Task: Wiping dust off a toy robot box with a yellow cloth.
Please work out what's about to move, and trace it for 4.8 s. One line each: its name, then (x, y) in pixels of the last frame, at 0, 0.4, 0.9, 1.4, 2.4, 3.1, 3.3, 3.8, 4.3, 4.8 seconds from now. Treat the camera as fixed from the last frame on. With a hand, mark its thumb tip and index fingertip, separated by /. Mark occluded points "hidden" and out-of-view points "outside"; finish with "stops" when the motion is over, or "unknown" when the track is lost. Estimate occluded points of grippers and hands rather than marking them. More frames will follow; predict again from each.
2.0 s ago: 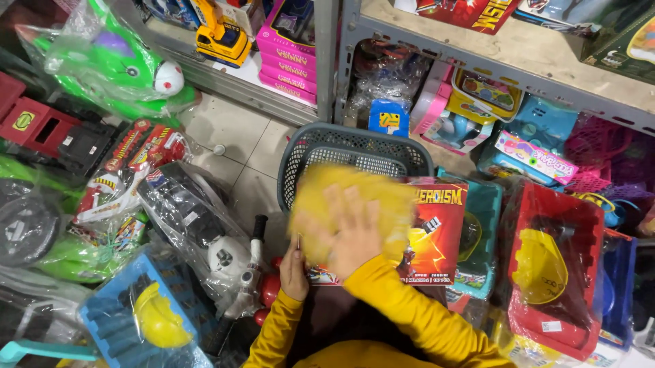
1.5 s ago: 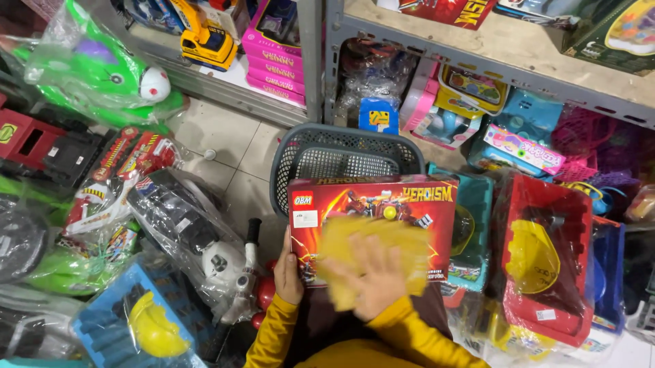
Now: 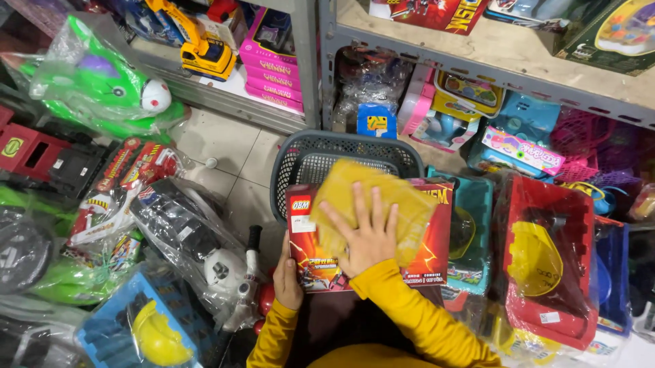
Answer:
red Heroism toy robot box: (368, 237) (369, 237) (368, 235) (393, 242) (396, 266) (388, 265) stops
yellow cloth: (372, 213) (430, 247) (394, 232) (505, 234) (505, 267) (474, 268) (354, 282) (429, 283) (488, 266) (442, 280)
left hand: (289, 258)/(288, 231) (287, 258)/(286, 231) (290, 255)/(288, 229) (325, 273)/(288, 228) (312, 280)/(304, 249) (310, 284)/(294, 248) (306, 279)/(304, 246) (309, 279)/(295, 244) (307, 281)/(294, 246) (306, 286)/(296, 252)
right hand: (338, 247)/(323, 201) (386, 270)/(392, 232) (374, 265)/(350, 228) (518, 270)/(498, 244) (435, 291)/(451, 247) (409, 300)/(414, 250) (322, 328)/(286, 290) (380, 324)/(380, 280) (425, 292)/(437, 248) (391, 337)/(379, 289)

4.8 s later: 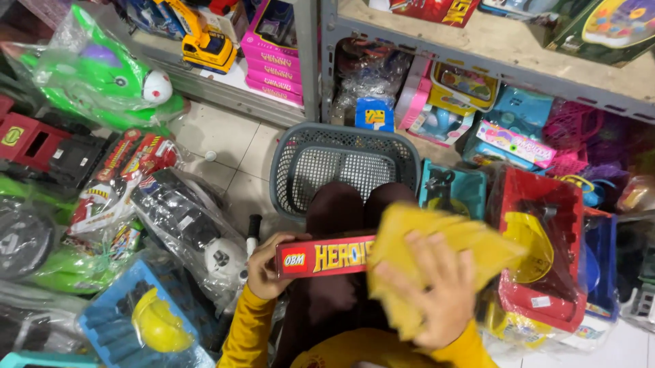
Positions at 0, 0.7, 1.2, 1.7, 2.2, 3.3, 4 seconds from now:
yellow cloth: (438, 261) (369, 255) (487, 238) (450, 249) (418, 247) (492, 239) (468, 242)
right hand: (389, 316)/(378, 270) (337, 296)/(304, 258) (423, 267)/(433, 221) (393, 306)/(389, 255) (370, 285)/(355, 236) (425, 267)/(435, 227) (403, 267)/(409, 228)

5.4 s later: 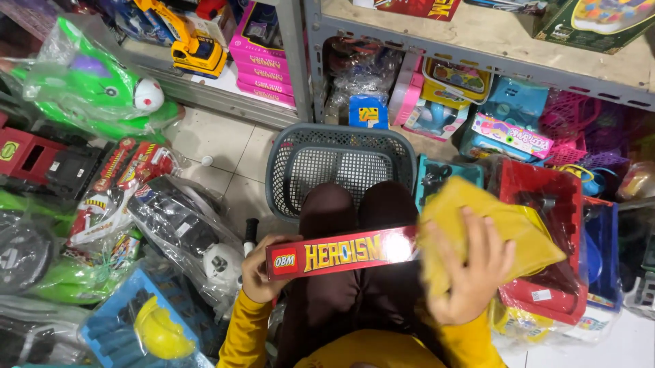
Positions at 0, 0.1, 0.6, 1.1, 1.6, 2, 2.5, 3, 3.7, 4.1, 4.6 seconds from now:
red Heroism toy robot box: (375, 248) (375, 248) (381, 249) (379, 248) (378, 246) (384, 251) (387, 248) (377, 220) (442, 235) (412, 243) (387, 229)
yellow cloth: (486, 237) (467, 239) (363, 273) (440, 235) (491, 234) (410, 254) (353, 261) (471, 258) (539, 266) (477, 228) (429, 201)
left hand: (303, 272)/(288, 238) (303, 270)/(287, 239) (298, 272)/(295, 249) (307, 275)/(295, 247) (306, 269)/(297, 242) (307, 273)/(296, 242) (302, 271)/(299, 243) (295, 221)/(279, 196) (382, 211)/(362, 183) (366, 211)/(360, 186) (354, 206)/(353, 179)
right hand: (424, 267)/(433, 223) (406, 273)/(410, 230) (346, 332)/(304, 295) (392, 268)/(381, 224) (436, 258)/(440, 218) (365, 298)/(348, 248) (328, 304)/(289, 274) (482, 247)/(468, 246) (556, 233)/(541, 209) (480, 225)/(440, 206) (430, 198)/(385, 189)

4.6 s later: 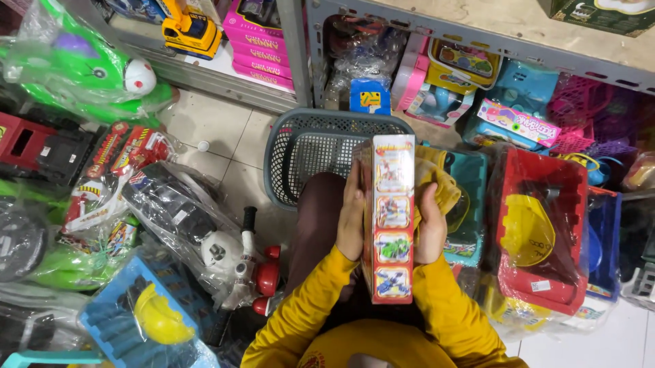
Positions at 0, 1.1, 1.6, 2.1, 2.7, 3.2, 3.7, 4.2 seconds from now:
yellow cloth: (434, 189) (411, 181) (405, 195) (404, 212) (398, 272) (394, 242) (399, 162) (395, 268)
left hand: (354, 194)/(353, 166) (360, 135)/(367, 145) (359, 136)/(369, 143) (364, 141)/(371, 144) (357, 136)/(363, 138) (362, 133)/(369, 139) (359, 134)/(370, 132) (365, 135)/(375, 139)
right hand: (435, 186)/(387, 176) (401, 234)/(380, 208) (407, 260)/(363, 215) (441, 292)/(368, 248) (425, 340)/(375, 311) (443, 320)/(368, 279) (432, 247)/(370, 212) (442, 345)/(371, 317)

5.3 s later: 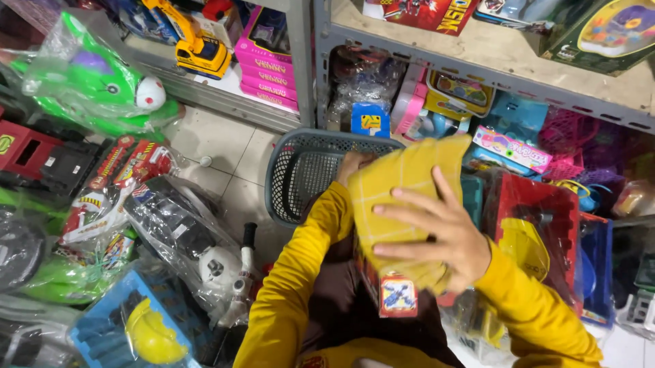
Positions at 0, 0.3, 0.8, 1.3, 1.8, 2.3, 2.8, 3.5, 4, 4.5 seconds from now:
red Heroism toy robot box: (391, 237) (391, 233) (387, 235) (387, 234) (412, 230) (424, 221) (389, 223) (372, 218) stops
yellow cloth: (409, 210) (408, 233) (396, 274) (399, 287) (465, 287) (530, 274) (519, 224) (416, 210) (382, 197) (397, 248)
left hand: (374, 164)/(371, 171) (367, 155)/(374, 159) (368, 157)/(378, 167) (365, 156)/(374, 162) (361, 159)/(361, 148) (341, 182)/(335, 161) (317, 226)/(293, 195) (291, 197)/(288, 173) stops
right hand: (432, 313)/(376, 270) (440, 331)/(375, 289) (444, 342)/(375, 319) outside/(373, 342) (446, 329)/(441, 301) (511, 300)/(504, 286) (534, 251)/(536, 235) (382, 222)/(381, 194) (334, 234)/(318, 202) (371, 275)/(358, 245)

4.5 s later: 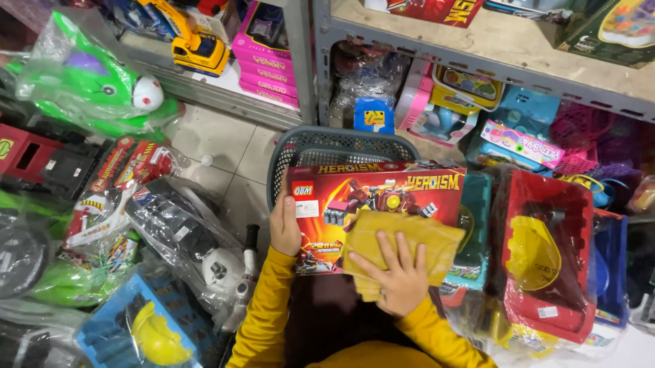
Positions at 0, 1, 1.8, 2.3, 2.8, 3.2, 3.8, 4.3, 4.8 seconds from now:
red Heroism toy robot box: (377, 219) (375, 222) (446, 278) (344, 212) (329, 234) (383, 221) (385, 227) stops
yellow cloth: (399, 250) (435, 217) (464, 191) (408, 228) (468, 225) (418, 228) (415, 237) (453, 251) (471, 215)
left hand: (288, 198)/(288, 172) (288, 199)/(288, 173) (398, 217)/(373, 181) (316, 300)/(321, 232) (258, 259)/(237, 214) (319, 244)/(301, 197) (310, 262)/(297, 199) (313, 261)/(300, 198) (311, 270)/(302, 199)
right hand: (373, 278)/(360, 248) (396, 250)/(373, 220) (515, 255)/(479, 238) (420, 222)/(402, 197) (495, 242)/(467, 208) (387, 255)/(373, 223) (368, 274)/(365, 234) (402, 267)/(419, 235) (414, 229)/(418, 198)

